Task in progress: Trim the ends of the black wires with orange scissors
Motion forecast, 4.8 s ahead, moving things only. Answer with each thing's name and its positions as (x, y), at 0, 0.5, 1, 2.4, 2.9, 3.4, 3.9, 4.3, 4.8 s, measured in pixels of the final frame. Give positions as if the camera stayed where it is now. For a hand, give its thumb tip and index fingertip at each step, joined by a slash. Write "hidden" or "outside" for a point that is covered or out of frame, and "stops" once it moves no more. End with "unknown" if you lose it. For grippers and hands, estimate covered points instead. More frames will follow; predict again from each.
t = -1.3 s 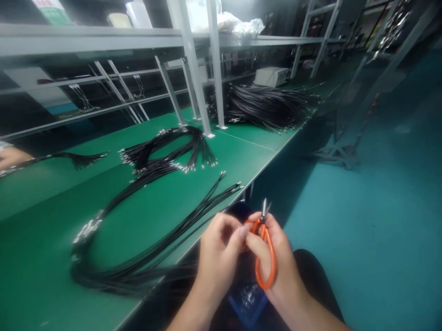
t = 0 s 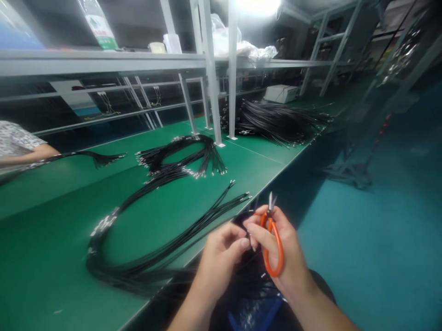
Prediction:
orange-handled scissors: (271, 234) (279, 241) (267, 250) (268, 246) (277, 280) (270, 275) (270, 273) (276, 276) (272, 276)
black wire with stripped end: (247, 234) (251, 235) (245, 232) (249, 233) (238, 225) (245, 231) (247, 230) (243, 227) (247, 233)
left hand: (250, 239)/(247, 245) (251, 238)/(246, 244) (244, 237)/(247, 231) (251, 238)/(252, 245) (243, 231)/(243, 233) (248, 238)/(248, 239) (250, 237)/(249, 238) (246, 234)/(246, 234) (249, 238)/(249, 240)
right hand: (250, 222)/(261, 215) (257, 229)/(267, 221) (255, 236)/(260, 229) (257, 232)/(262, 223) (254, 273)/(257, 253) (240, 258)/(246, 257) (238, 254)/(251, 255) (248, 267)/(256, 263) (242, 261)/(252, 258)

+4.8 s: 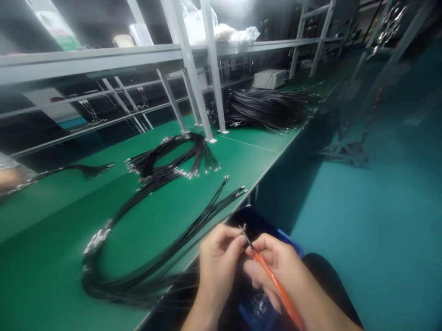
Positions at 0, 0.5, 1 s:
orange-handled scissors: (271, 275) (280, 252) (273, 245)
left hand: (244, 237)/(244, 239) (246, 237)/(248, 240) (249, 239)/(251, 245)
right hand: (238, 263)/(249, 257) (254, 240)/(264, 231) (253, 230)/(264, 221)

